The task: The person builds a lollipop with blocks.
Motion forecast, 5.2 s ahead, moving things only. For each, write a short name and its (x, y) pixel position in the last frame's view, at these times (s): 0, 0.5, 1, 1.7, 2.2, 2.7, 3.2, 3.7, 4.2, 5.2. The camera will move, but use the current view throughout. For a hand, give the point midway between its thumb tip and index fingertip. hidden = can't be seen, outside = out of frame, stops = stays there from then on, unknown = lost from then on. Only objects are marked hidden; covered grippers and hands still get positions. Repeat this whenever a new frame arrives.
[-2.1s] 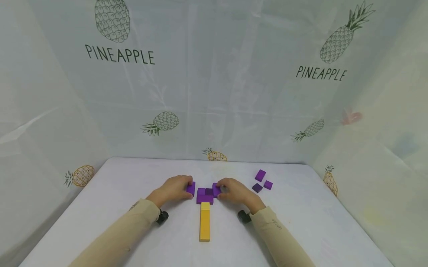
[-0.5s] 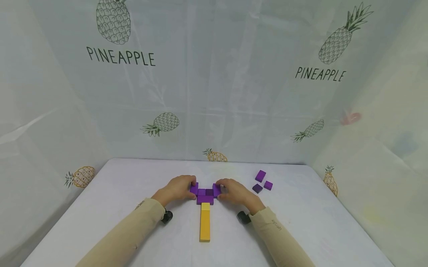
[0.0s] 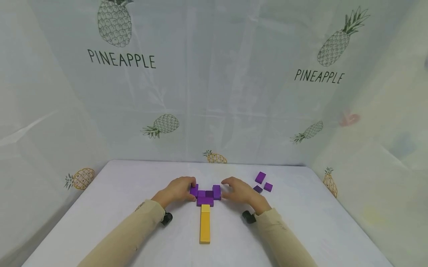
small purple square block: (268, 187) (268, 187) (268, 187) (268, 187) (267, 188) (266, 187) (255, 183) (231, 184) (209, 187) (201, 188)
right hand: (223, 192) (248, 188) (264, 187) (269, 190) (269, 191) (269, 189) (257, 187) (233, 187) (209, 189) (201, 189)

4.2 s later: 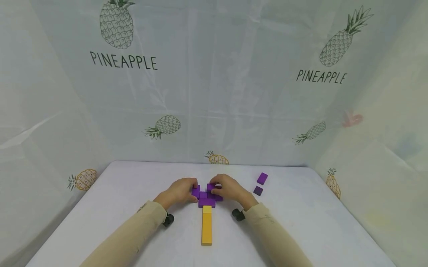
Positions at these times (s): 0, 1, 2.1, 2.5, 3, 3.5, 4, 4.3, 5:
dark purple square block: (258, 191) (258, 191) (258, 191) (258, 191) (258, 190) (255, 190) (252, 193) (249, 192) (245, 192)
right hand: (211, 190) (203, 190) (241, 190) (252, 192) (258, 193) (255, 194) (254, 196) (250, 196) (245, 195)

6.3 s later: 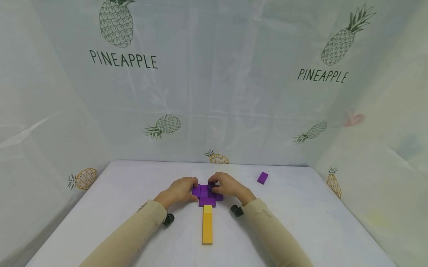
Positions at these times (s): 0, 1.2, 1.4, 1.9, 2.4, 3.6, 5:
purple rectangular block: (263, 178) (263, 178) (263, 178) (263, 178) (263, 178) (262, 176) (254, 183)
right hand: (211, 188) (214, 189) (219, 192) (220, 195) (220, 195) (258, 180) (255, 187)

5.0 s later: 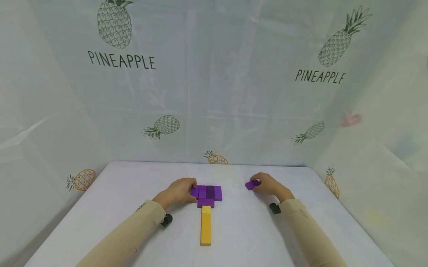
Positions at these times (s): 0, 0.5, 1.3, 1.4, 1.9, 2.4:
purple rectangular block: (253, 184) (234, 182) (211, 181) (210, 181) (206, 182) (206, 183)
right hand: (253, 187) (234, 185) (210, 182) (209, 182) (206, 183) (205, 183)

